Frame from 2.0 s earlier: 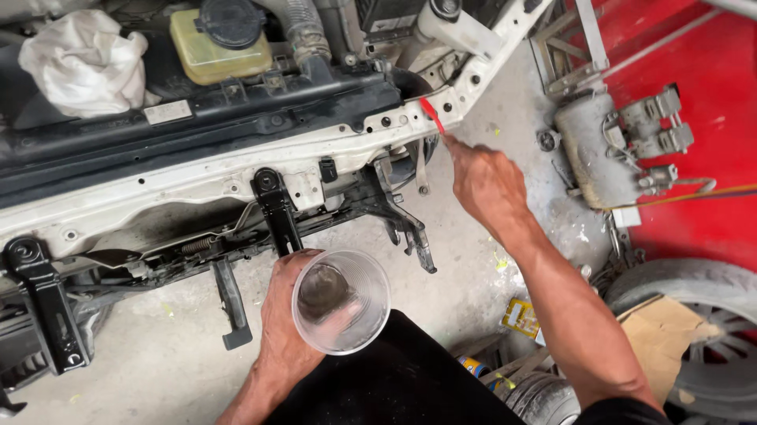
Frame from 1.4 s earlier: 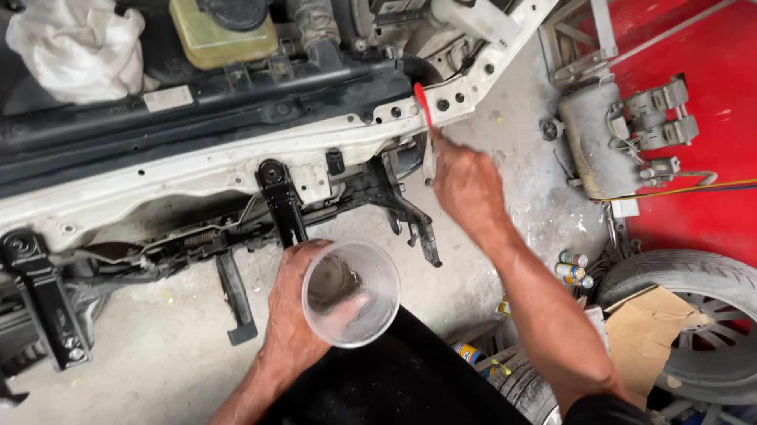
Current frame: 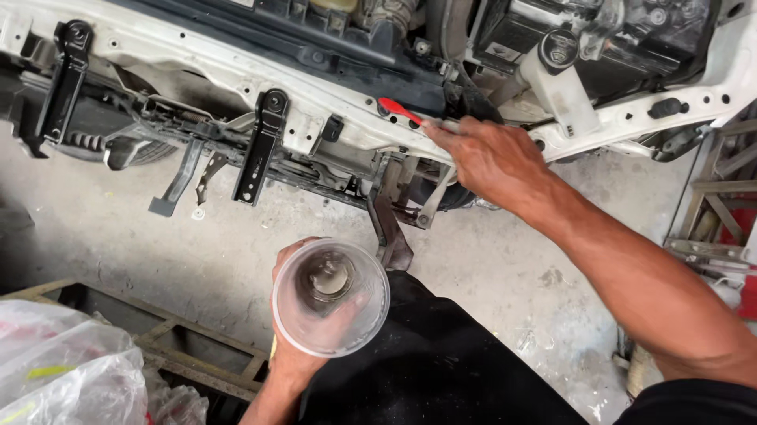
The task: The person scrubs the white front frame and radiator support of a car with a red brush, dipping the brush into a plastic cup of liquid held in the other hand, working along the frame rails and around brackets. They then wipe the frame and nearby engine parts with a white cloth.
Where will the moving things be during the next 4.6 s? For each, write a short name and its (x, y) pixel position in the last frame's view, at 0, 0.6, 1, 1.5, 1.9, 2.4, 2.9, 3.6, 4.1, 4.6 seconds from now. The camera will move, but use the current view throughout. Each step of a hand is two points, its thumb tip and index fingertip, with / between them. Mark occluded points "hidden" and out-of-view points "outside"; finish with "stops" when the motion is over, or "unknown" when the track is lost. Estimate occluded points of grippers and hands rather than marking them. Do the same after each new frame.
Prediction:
red toothbrush: (419, 120) (427, 135) (409, 122) (396, 126) (541, 157) (608, 173) (610, 154) (715, 122) (714, 125) (543, 201)
clear plastic cup: (331, 295) (353, 283) (338, 273) (313, 268) (308, 266) (312, 262) (323, 278) (373, 250) (521, 248) (538, 221)
left hand: (362, 299)/(320, 245) (378, 290)/(332, 234) (357, 282)/(323, 229) (330, 280)/(294, 224) (335, 280)/(307, 222) (342, 281)/(323, 221) (351, 291)/(334, 234) (396, 272)/(375, 214) (536, 265)/(503, 213) (538, 241)/(503, 201)
right hand: (473, 153)/(432, 123) (468, 178)/(439, 144) (448, 155)/(417, 124) (428, 182)/(413, 144) (551, 208)/(545, 175) (600, 213)/(600, 178) (609, 200)/(610, 163) (736, 161)/(726, 150) (728, 173)/(726, 138) (581, 198)/(549, 184)

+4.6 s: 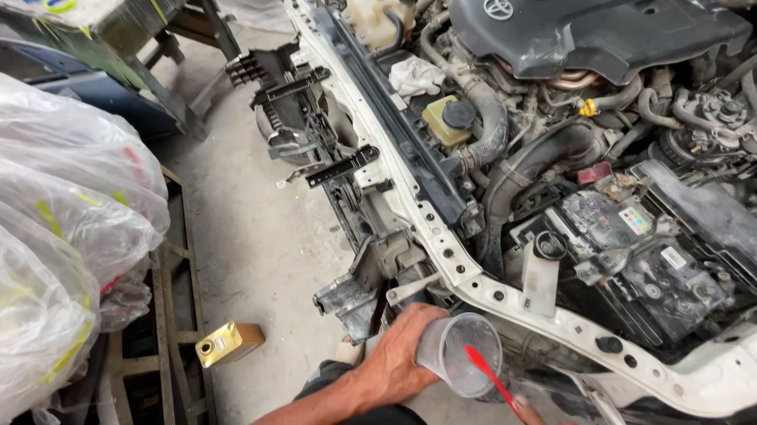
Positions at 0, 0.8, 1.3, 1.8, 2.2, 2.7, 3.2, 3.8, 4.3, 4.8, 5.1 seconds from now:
red toothbrush: (502, 390) (521, 343) (428, 203) (390, 147) (377, 136) (361, 115) (383, 139) (389, 148) (391, 176) (341, 192) (334, 192)
clear plastic cup: (461, 353) (427, 315) (333, 254) (244, 185) (258, 179) (253, 186) (227, 154) (228, 141) (240, 142) (235, 145) (243, 148)
left hand: (453, 372)/(447, 315) (426, 336)/(410, 284) (335, 268)/(323, 232) (249, 192)/(244, 166) (258, 188)/(252, 161) (253, 193)/(250, 171) (229, 161)/(225, 139) (232, 151)/(228, 124) (242, 151)/(242, 124) (241, 154)/(240, 129) (247, 158)/(251, 132)
right hand: (536, 417)/(516, 378) (547, 383)/(538, 349) (441, 231)/(434, 206) (392, 163)/(392, 148) (384, 151)/(377, 135) (373, 130)/(366, 118) (391, 146)/(386, 138) (395, 167)/(392, 152) (390, 185)/(394, 178) (335, 212)/(342, 198) (315, 221)/(324, 199)

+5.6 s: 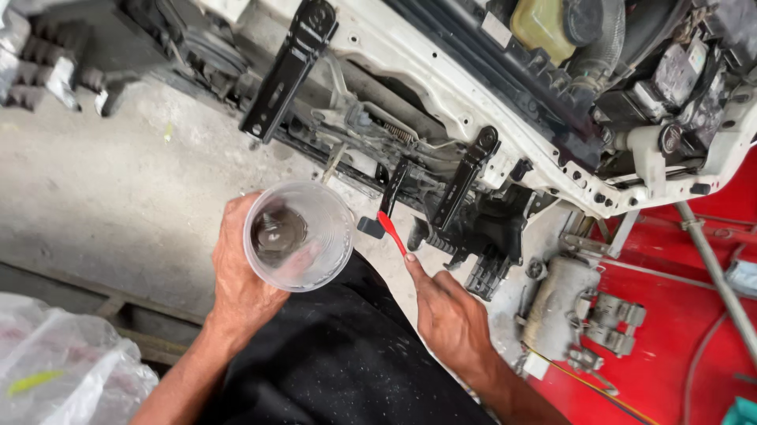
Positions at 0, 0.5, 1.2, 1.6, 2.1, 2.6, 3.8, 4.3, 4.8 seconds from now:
red toothbrush: (400, 246) (402, 237) (468, 200) (422, 157) (391, 109) (382, 213) (385, 112) (375, 115) (403, 143)
clear plastic cup: (298, 235) (298, 231) (303, 227) (293, 229) (283, 243) (301, 221) (296, 212) (266, 210) (269, 205)
left hand: (317, 247)/(275, 197) (318, 241)/(273, 194) (323, 240)/(281, 197) (309, 246)/(258, 204) (301, 251)/(238, 210) (310, 223)/(253, 182) (310, 214)/(249, 179) (287, 210)/(214, 172) (288, 199)/(225, 158)
right hand: (425, 273)/(410, 239) (428, 281)/(414, 248) (477, 241)/(472, 213) (456, 197)/(437, 163) (435, 144)/(403, 113) (441, 244)/(402, 206) (384, 122)/(423, 130) (409, 142)/(399, 117) (448, 187)/(416, 149)

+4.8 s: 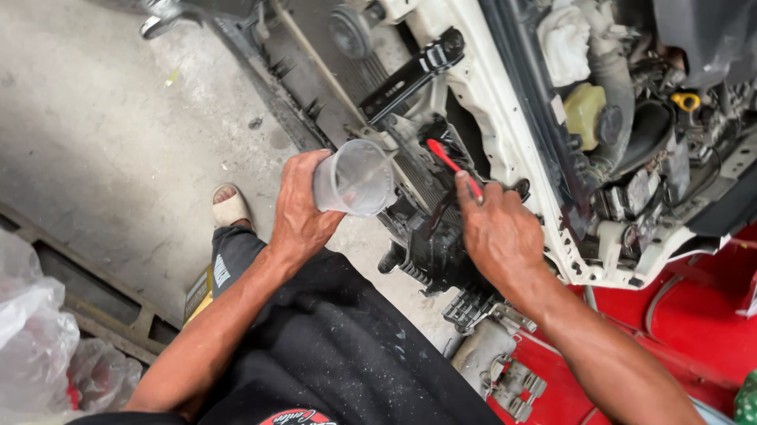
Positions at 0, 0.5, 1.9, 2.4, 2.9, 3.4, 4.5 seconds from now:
red toothbrush: (458, 170) (475, 158) (511, 187) (505, 187) (500, 191) (473, 201) (490, 201)
clear plastic cup: (355, 179) (354, 177) (356, 226) (358, 227) (358, 227) (365, 226) (377, 241)
left hand: (370, 181)/(339, 125) (367, 184)/(337, 132) (369, 234)/(332, 204) (372, 233)/(334, 205) (370, 232)/(334, 205) (373, 236)/(340, 206) (384, 250)/(352, 223)
right hand: (484, 219)/(468, 179) (506, 193)/(489, 161) (536, 207)/(510, 183) (539, 214)/(514, 185) (542, 223)/(515, 192) (519, 233)/(489, 198) (521, 223)/(496, 196)

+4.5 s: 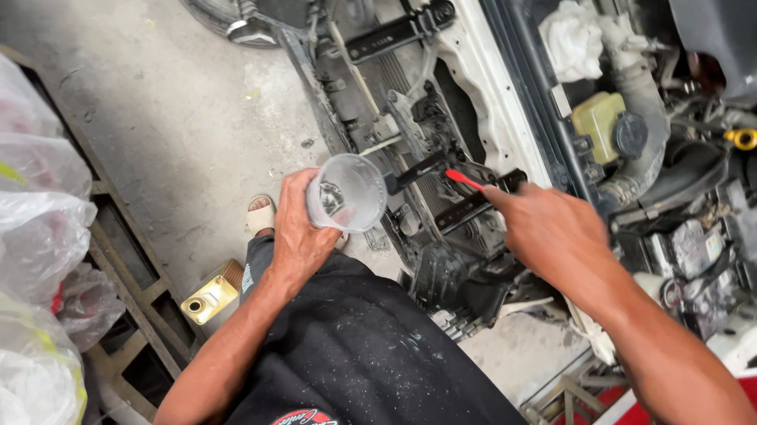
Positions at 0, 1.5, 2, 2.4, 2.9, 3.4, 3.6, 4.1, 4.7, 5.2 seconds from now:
red toothbrush: (478, 187) (472, 187) (442, 163) (442, 167) (445, 154) (444, 168) (440, 171) (494, 57) outside (449, 7)
clear plastic cup: (347, 194) (369, 180) (330, 173) (330, 160) (345, 152) (332, 154) (335, 152) (296, 139) (243, 29) (264, 23)
left hand: (354, 208)/(323, 165) (367, 194)/(342, 149) (369, 183)/(341, 135) (375, 168)/(367, 129) (360, 166)/(331, 98) (331, 177)/(313, 124) (336, 176)/(314, 123) (313, 167)/(280, 120) (251, 49)/outside (294, 48)/outside
right hand: (509, 213)/(487, 184) (490, 216)/(478, 180) (448, 199)/(454, 167) (447, 210)/(452, 174) (458, 201)/(459, 164) (459, 205)/(456, 177) (453, 205)/(451, 180) (505, 96)/(500, 66) outside (451, 57)/(453, 21)

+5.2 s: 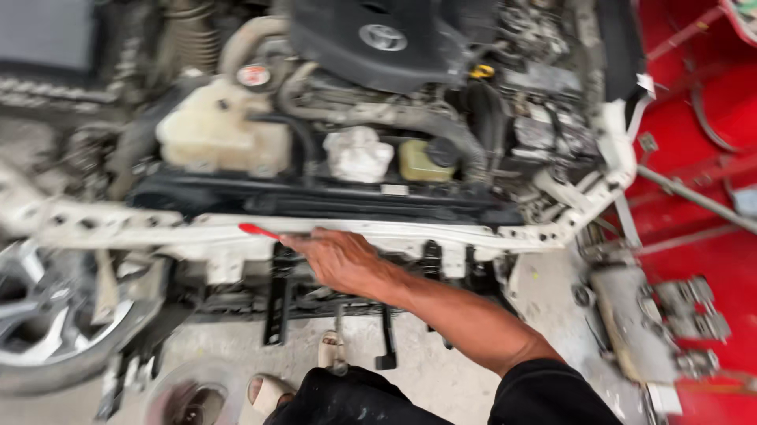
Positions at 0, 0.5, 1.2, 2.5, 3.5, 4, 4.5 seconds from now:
red toothbrush: (274, 236) (421, 251) (394, 228) (442, 265) (433, 129) (428, 55) (428, 55)
clear plastic cup: (195, 398) (261, 341) (237, 302) (353, 95) hidden hidden (436, 34)
left hand: (229, 379)/(169, 358) (301, 347)/(248, 317) (276, 314)/(219, 291) (371, 133)/(337, 82) unknown
right hand: (311, 255)/(284, 236) (444, 274)/(434, 251) (423, 247)/(411, 225) (456, 302)/(456, 279) unknown

